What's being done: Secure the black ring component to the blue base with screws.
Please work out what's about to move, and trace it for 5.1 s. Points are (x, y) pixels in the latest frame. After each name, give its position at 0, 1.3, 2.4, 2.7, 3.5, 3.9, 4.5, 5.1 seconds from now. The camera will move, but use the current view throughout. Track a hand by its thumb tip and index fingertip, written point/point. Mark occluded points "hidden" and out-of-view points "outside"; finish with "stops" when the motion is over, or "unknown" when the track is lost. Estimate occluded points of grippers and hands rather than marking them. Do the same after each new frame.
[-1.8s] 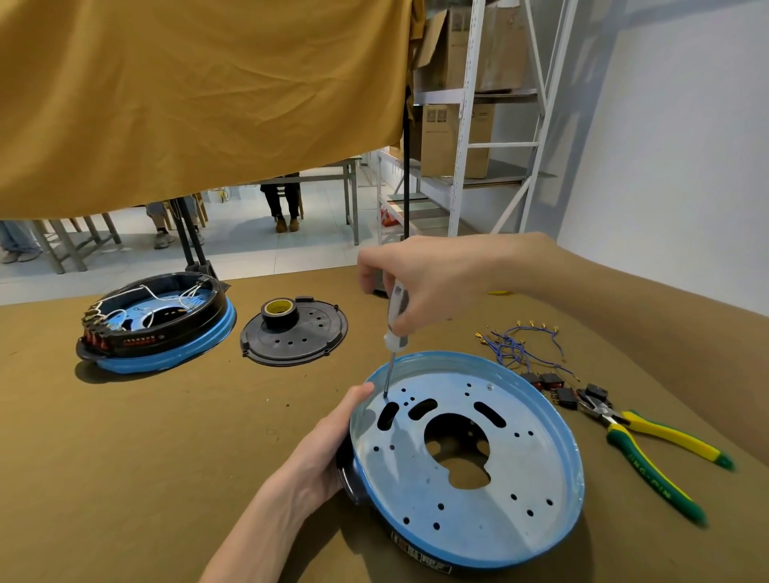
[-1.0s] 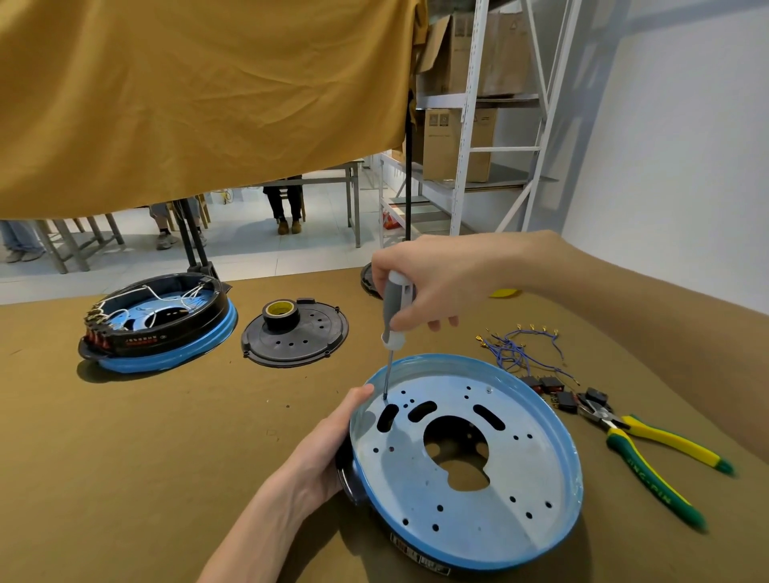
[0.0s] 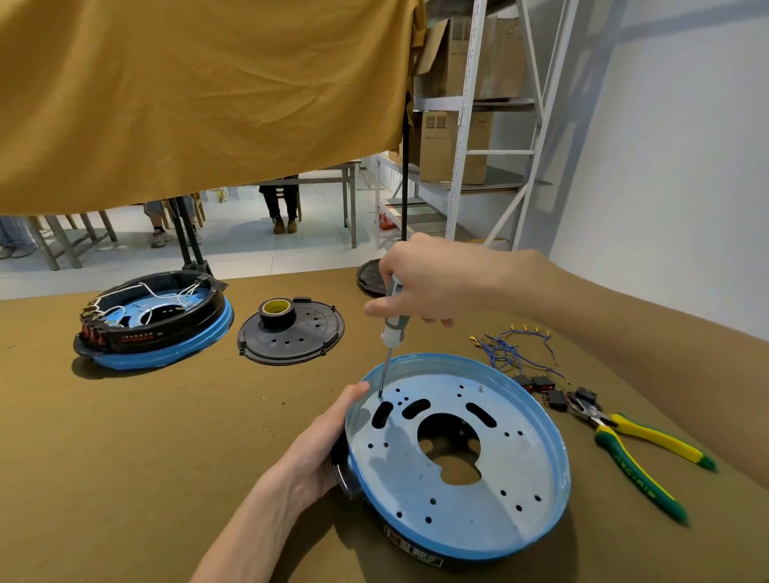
blue round base with black ring: (455, 458) (455, 453) (455, 453) (455, 453) (433, 439) (397, 408) (371, 393) (386, 390)
gray and white screwdriver: (392, 331) (365, 338) (386, 339) (390, 340) (471, 313) (554, 393) (529, 442) (529, 442)
left hand: (371, 382)/(390, 414) (370, 384)/(389, 412) (370, 386)/(391, 417) (369, 386)/(389, 414) (352, 375)/(376, 402) (311, 373)/(332, 396) (293, 383)/(311, 398) (313, 383)/(319, 393)
right hand: (366, 302)/(403, 298) (387, 316)/(361, 321) (370, 312)/(375, 286) (377, 319)/(378, 290) (463, 283)/(465, 292) (535, 374)/(520, 383) (482, 358)/(483, 362) (461, 329)/(459, 327)

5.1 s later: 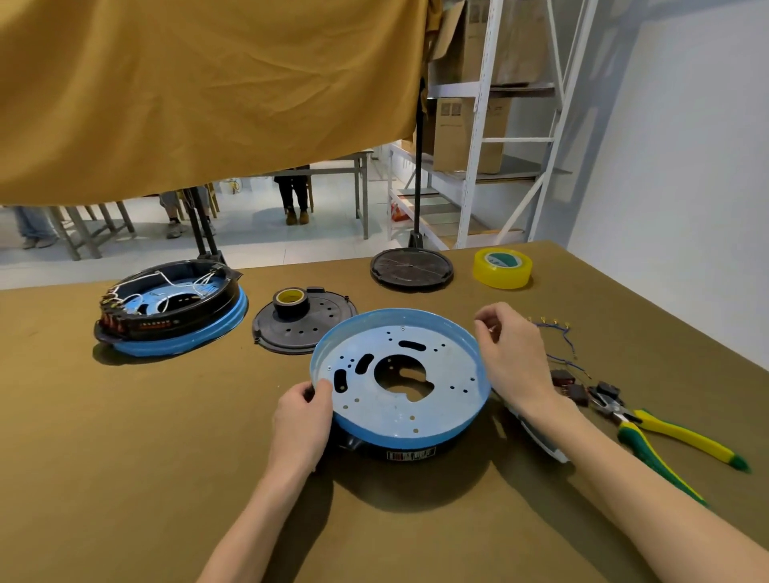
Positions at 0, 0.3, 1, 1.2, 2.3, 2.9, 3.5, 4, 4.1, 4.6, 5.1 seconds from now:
blue round base with black ring: (400, 381) (401, 376) (427, 346) (436, 350) (456, 355) (428, 347) (414, 358) (423, 391) stops
left hand: (326, 373)/(333, 383) (350, 374)/(336, 365) (396, 396)/(369, 372) (383, 386)/(369, 367) (365, 370)/(380, 360) (376, 372)/(382, 338) (455, 364)/(462, 331) (463, 451)/(452, 407) (457, 456)/(444, 422) (459, 448)/(446, 425) (460, 451)/(464, 417)
right hand: (478, 321)/(475, 318) (445, 352)/(440, 356) (449, 364)/(449, 363) (443, 373)/(441, 367) (432, 383)/(433, 376) (421, 363)/(420, 363) (505, 342)/(499, 333) (498, 387)/(502, 375) (480, 400)/(481, 390) (461, 417)/(461, 412) (497, 410)/(513, 390)

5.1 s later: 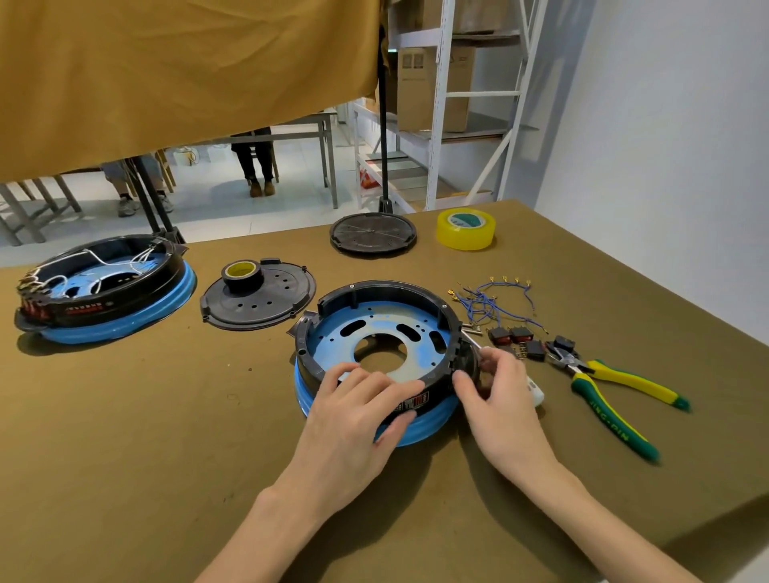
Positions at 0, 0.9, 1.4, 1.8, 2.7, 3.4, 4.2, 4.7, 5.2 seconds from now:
blue round base with black ring: (380, 358) (381, 305) (378, 387) (408, 431) (423, 427) (410, 435) (357, 399) (358, 400) (373, 412)
gray and white screwdriver: (531, 391) (531, 391) hidden hidden hidden hidden (482, 361) (502, 372) (502, 372)
left hand: (414, 415)/(417, 381) (337, 266)/(325, 252) (291, 331)/(309, 344) (324, 343)/(346, 374) (340, 377)/(321, 380) (322, 352)/(349, 363) (279, 343)/(309, 346) (277, 343)/(310, 346) (287, 337)/(321, 348)
right hand: (454, 372)/(469, 350) (386, 247)/(371, 247) (366, 291)/(350, 281) (364, 356)/(365, 305) (370, 383)/(367, 298) (384, 322)/(390, 266) (468, 352)/(474, 347) (475, 320)/(476, 324) (312, 313)/(318, 310)

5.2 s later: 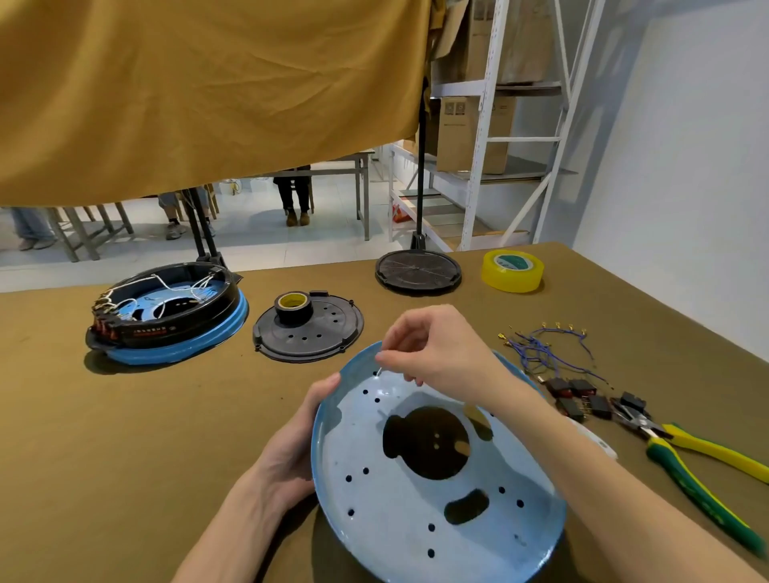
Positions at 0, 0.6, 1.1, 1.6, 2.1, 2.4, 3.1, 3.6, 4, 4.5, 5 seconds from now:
blue round base with black ring: (437, 464) (432, 425) (419, 406) (423, 414) stops
small silver screw: (379, 371) (381, 328) (368, 320) (365, 335) (360, 336) stops
left hand: (354, 378)/(380, 389) (328, 377)/(367, 374) (340, 361)/(364, 362) (341, 373)/(357, 348) (344, 383)/(354, 348) (341, 377)/(356, 345) (348, 370)/(356, 348) (348, 372)/(349, 342) (349, 377)/(349, 342) (349, 376)/(352, 341) (344, 366)/(355, 343)
right hand: (377, 354)/(384, 352) (390, 329)/(382, 328) (377, 323)/(375, 318) (378, 337)/(375, 335) (374, 340)/(366, 337) (367, 338)/(368, 346) (367, 343)/(351, 341) (348, 342)/(365, 342) (361, 337)/(368, 335) (368, 329)/(366, 334) (359, 332)/(375, 350)

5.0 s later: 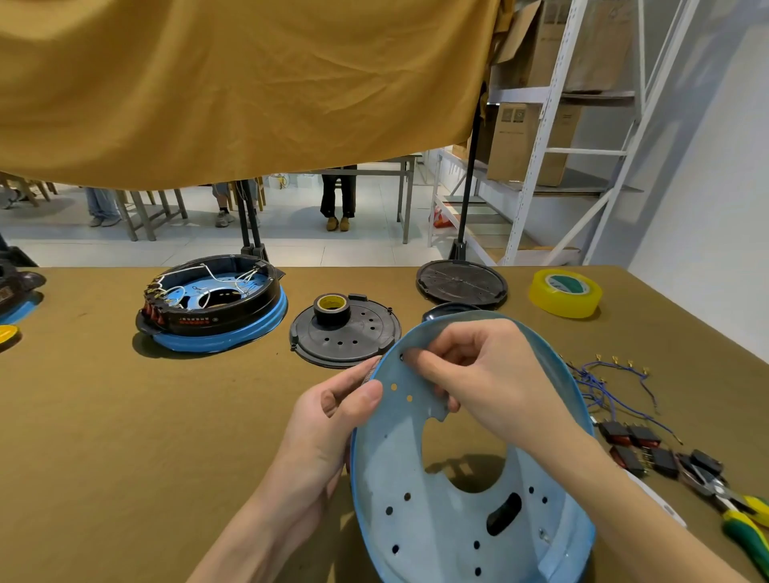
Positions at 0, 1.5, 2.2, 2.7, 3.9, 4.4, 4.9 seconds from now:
blue round base with black ring: (471, 454) (455, 462) (461, 466) (465, 472) (486, 492) (527, 528) (542, 536)
gray and white screwdriver: (657, 500) (677, 426) (531, 354) (481, 337) (399, 345) (403, 377) (449, 432)
small silver screw: (402, 356) (383, 391) (385, 389) (385, 389) (389, 416) (403, 455) (418, 465)
left hand: (390, 390)/(399, 362) (363, 400)/(383, 404) (364, 403)/(380, 397) (370, 399)/(391, 396) (381, 412)/(392, 452) (402, 461)/(396, 480) (420, 472)/(413, 491)
right hand: (407, 353)/(422, 375) (622, 403)/(628, 412) (486, 288)/(516, 275) (454, 287)/(480, 270) (390, 296)/(394, 282) (370, 313)/(390, 301) (427, 335)/(434, 311)

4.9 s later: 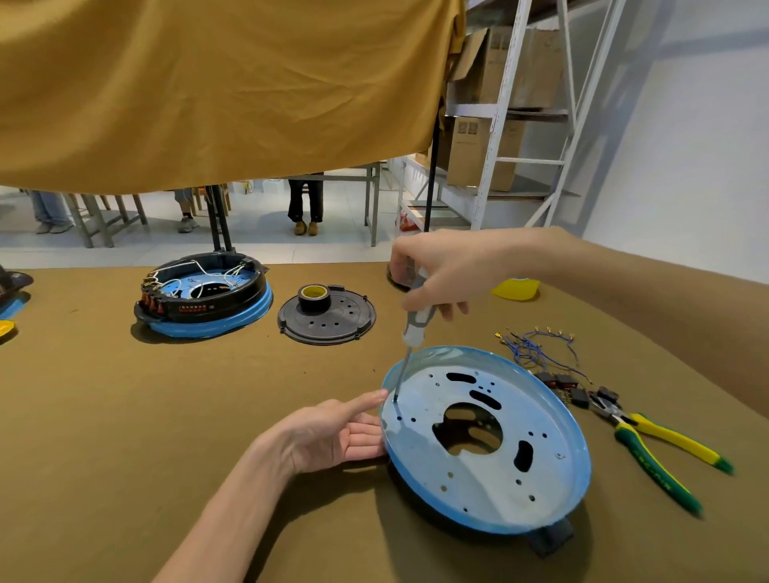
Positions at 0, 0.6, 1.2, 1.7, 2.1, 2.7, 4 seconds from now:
right hand: (399, 297)/(403, 281) (387, 293)/(402, 287) (381, 293)/(402, 284) (389, 292)/(406, 285) (400, 306)/(396, 280) (395, 298)/(405, 286) (395, 306)/(397, 284)

